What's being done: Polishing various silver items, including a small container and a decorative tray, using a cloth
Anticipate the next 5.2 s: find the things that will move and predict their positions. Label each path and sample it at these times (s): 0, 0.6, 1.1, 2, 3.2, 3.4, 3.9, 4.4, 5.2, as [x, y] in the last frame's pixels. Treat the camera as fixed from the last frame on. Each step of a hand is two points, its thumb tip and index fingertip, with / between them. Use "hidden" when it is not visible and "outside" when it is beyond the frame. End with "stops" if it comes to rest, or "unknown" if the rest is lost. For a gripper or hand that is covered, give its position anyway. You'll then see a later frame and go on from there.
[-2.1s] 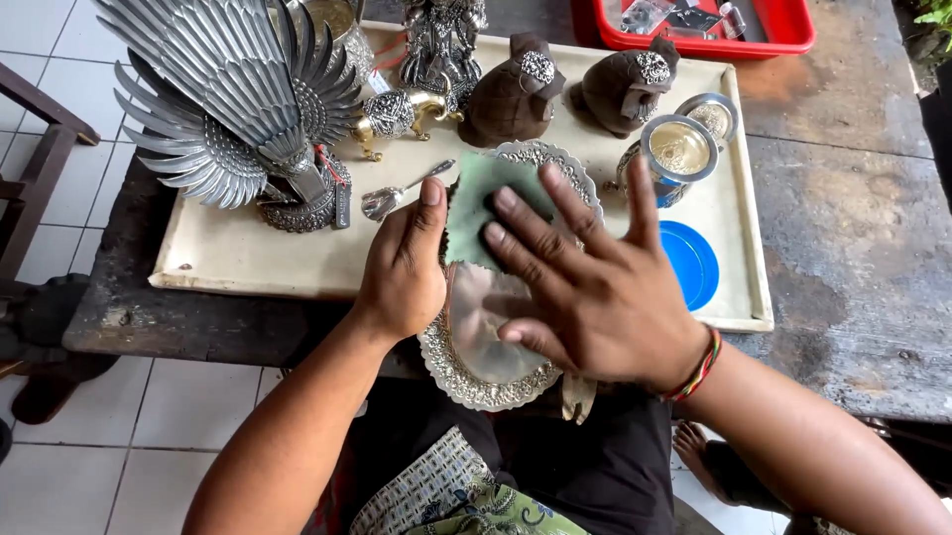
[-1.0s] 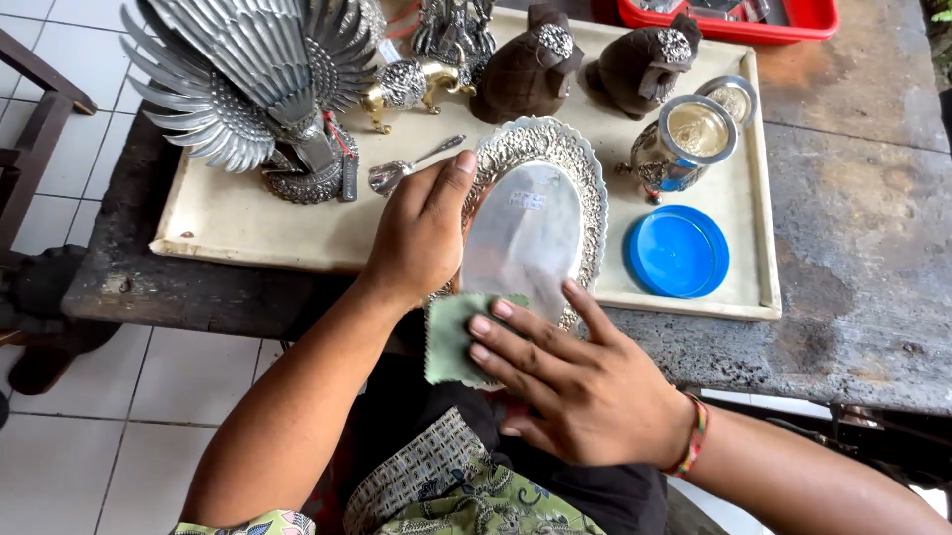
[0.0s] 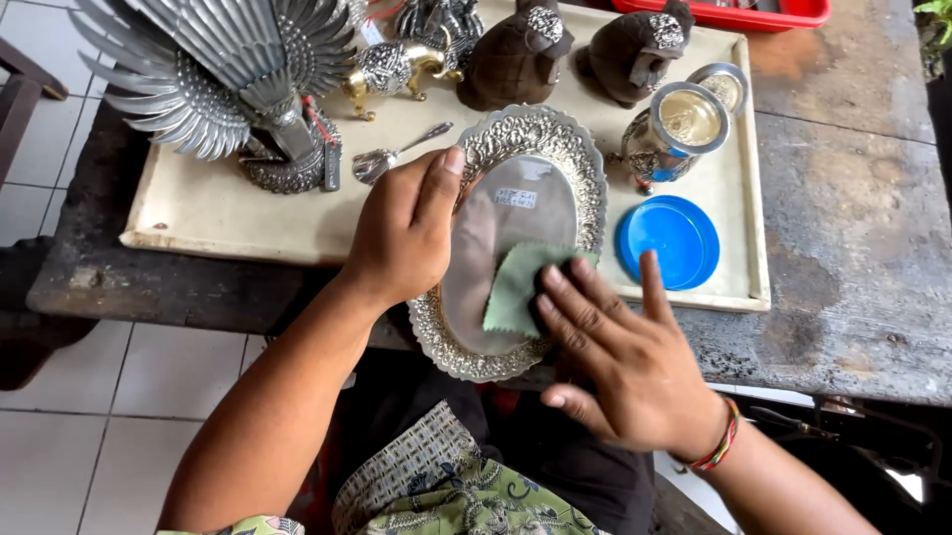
green polishing cloth: [533, 290] [478, 306] [508, 157] [536, 171] [487, 275] [504, 182] [522, 155] [542, 168] [483, 204]
right hand: [542, 400]/[536, 301] [491, 426]/[474, 321] [482, 319]/[487, 182] [527, 308]/[533, 191] [503, 392]/[483, 289] [496, 319]/[498, 199] [502, 298]/[517, 177] [525, 304]/[535, 188] [471, 335]/[454, 250]

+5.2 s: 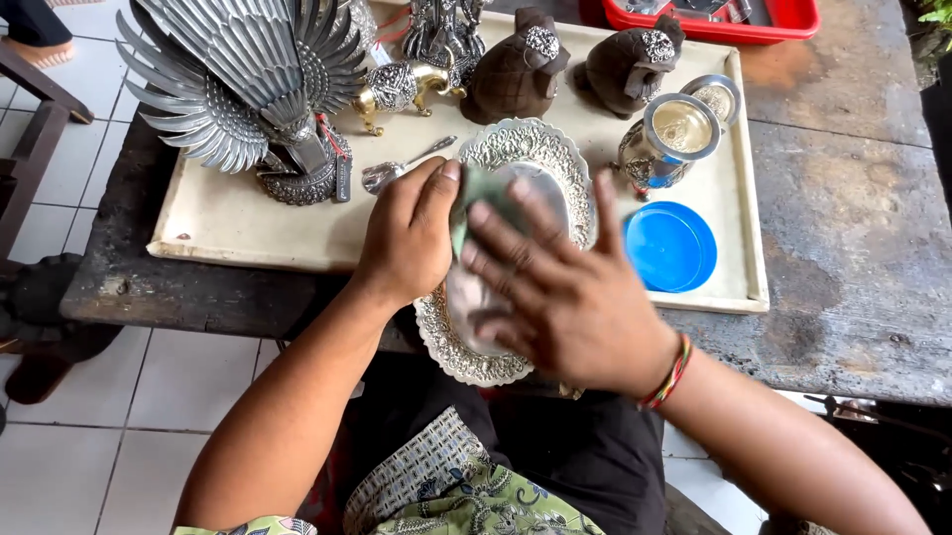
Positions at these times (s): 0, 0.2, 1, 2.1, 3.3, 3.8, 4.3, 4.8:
green polishing cloth: [483, 208] [494, 274] [527, 251] [471, 316] [500, 299] [547, 173] [537, 192] [544, 263]
right hand: [474, 333]/[456, 251] [508, 400]/[495, 299] [517, 387]/[526, 278] [477, 444]/[467, 344] [501, 417]/[495, 324] [547, 286]/[545, 203] [518, 331]/[525, 211] [528, 389]/[536, 287]

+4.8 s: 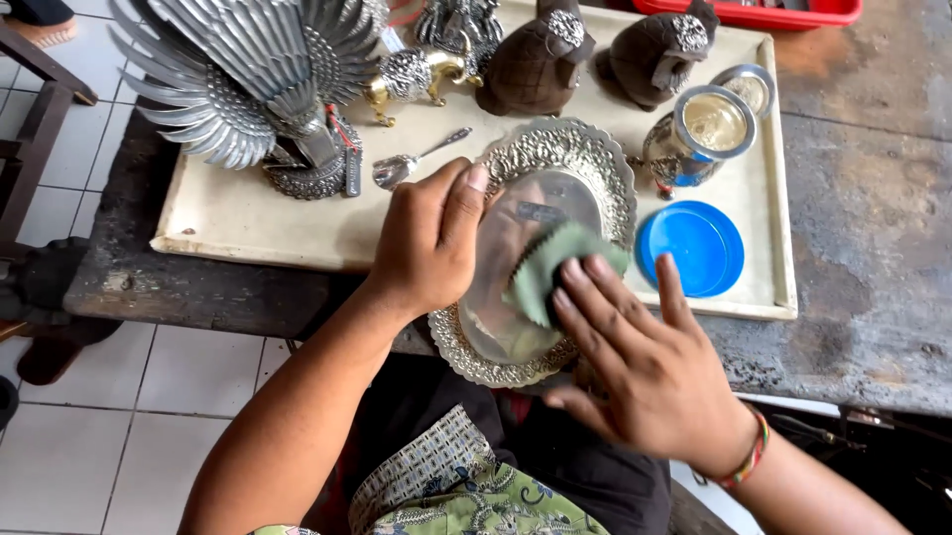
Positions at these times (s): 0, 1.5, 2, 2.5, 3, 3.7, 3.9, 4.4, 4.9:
oval embossed silver tray: [531, 253] [582, 134] [550, 170] [547, 151] [505, 155] [497, 170] [511, 155] [540, 159] [528, 153]
green polishing cloth: [562, 272] [701, 181] [689, 201] [674, 239] [573, 311] [593, 303] [593, 299] [571, 324] [580, 305]
left hand: [476, 172]/[467, 215] [429, 112]/[434, 97] [392, 114]/[387, 184] [287, 136]/[426, 24] [391, 242]/[511, 71] [398, 209]/[529, 97] [420, 193]/[538, 79] [432, 188]/[550, 88] [446, 192]/[565, 100]
right hand: [542, 403]/[553, 297] [734, 175]/[746, 157] [712, 170]/[719, 195] [706, 208]/[713, 237] [593, 280]/[603, 280] [606, 354]/[595, 288] [616, 361]/[604, 297] [579, 371]/[575, 326] [582, 368]/[584, 321]

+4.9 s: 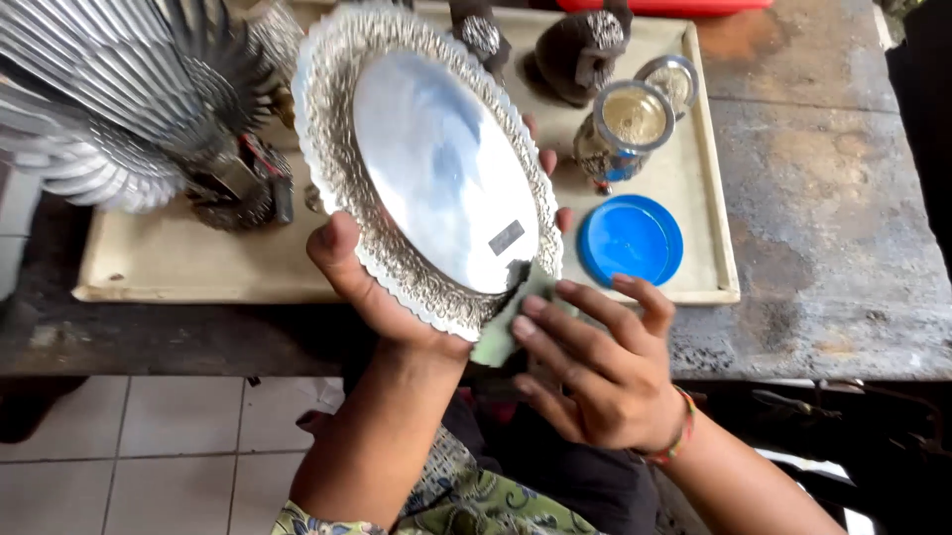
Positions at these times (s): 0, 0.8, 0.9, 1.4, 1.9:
oval embossed silver tray: [430, 171] [466, 174] [470, 177] [457, 165] [459, 165]
green polishing cloth: [510, 315] [463, 304] [455, 286] [459, 292] [440, 293]
left hand: [343, 221]/[466, 113] [420, 248]/[517, 175] [397, 229]/[512, 161] [369, 233]/[491, 155] [358, 227]/[509, 154]
right hand: [518, 378]/[514, 330] [439, 461]/[443, 380] [428, 450]/[433, 365] [429, 464]/[423, 384] [416, 476]/[414, 382]

